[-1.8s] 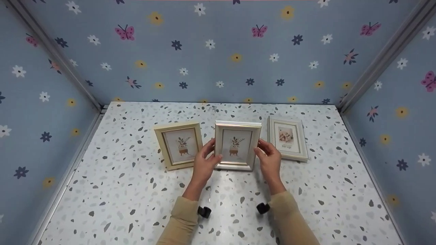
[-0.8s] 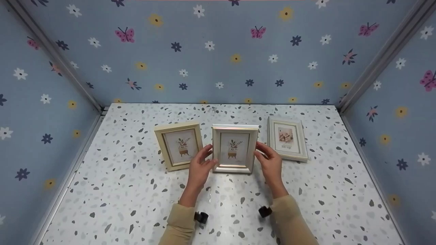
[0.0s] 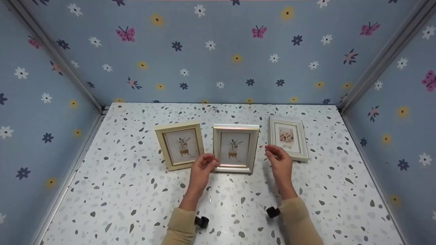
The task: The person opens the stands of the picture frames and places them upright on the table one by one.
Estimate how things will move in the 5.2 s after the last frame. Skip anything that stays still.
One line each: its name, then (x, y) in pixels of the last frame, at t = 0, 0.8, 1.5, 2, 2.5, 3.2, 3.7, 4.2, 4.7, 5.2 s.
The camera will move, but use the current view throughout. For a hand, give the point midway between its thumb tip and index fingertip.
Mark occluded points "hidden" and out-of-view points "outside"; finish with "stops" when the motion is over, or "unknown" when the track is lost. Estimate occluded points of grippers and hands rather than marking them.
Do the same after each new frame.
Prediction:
pale frame with pink flower picture: (287, 138) (287, 138) (287, 138) (287, 138) (286, 138) (287, 138) (289, 138) (290, 141) (294, 146) (291, 151)
left hand: (211, 155) (230, 162) (249, 169) (252, 172) (252, 173) (250, 174) (249, 170) (249, 168) (257, 168) (264, 163)
right hand: (262, 145) (289, 142) (304, 140) (300, 139) (298, 138) (300, 138) (302, 139) (305, 141) (309, 148) (307, 154)

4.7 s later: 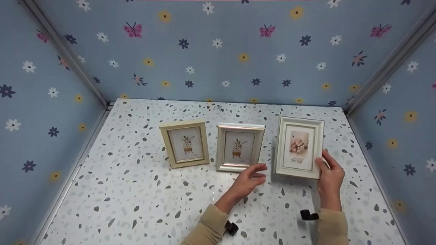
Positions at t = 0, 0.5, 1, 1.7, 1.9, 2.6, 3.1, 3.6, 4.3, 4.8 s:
pale frame with pink flower picture: (299, 147) (297, 152) (295, 157) (298, 159) (299, 161) (305, 164) (308, 167) (308, 170) (308, 185) (309, 184)
left hand: (261, 168) (268, 163) (267, 158) (269, 161) (270, 162) (266, 163) (271, 167) (268, 168) (264, 164) (265, 162)
right hand: (314, 150) (312, 156) (309, 161) (313, 158) (313, 159) (319, 162) (319, 162) (315, 163) (308, 170) (309, 171)

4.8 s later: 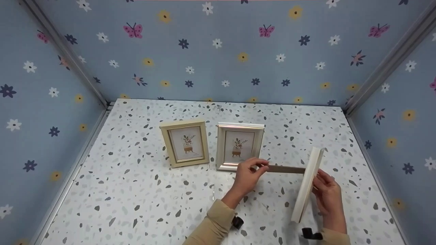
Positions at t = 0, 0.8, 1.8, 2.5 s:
pale frame with pink flower picture: (309, 183) (307, 177) (297, 162) (300, 154)
left hand: (264, 161) (260, 160) (269, 160) (276, 153)
right hand: (308, 170) (312, 168) (312, 163) (314, 156)

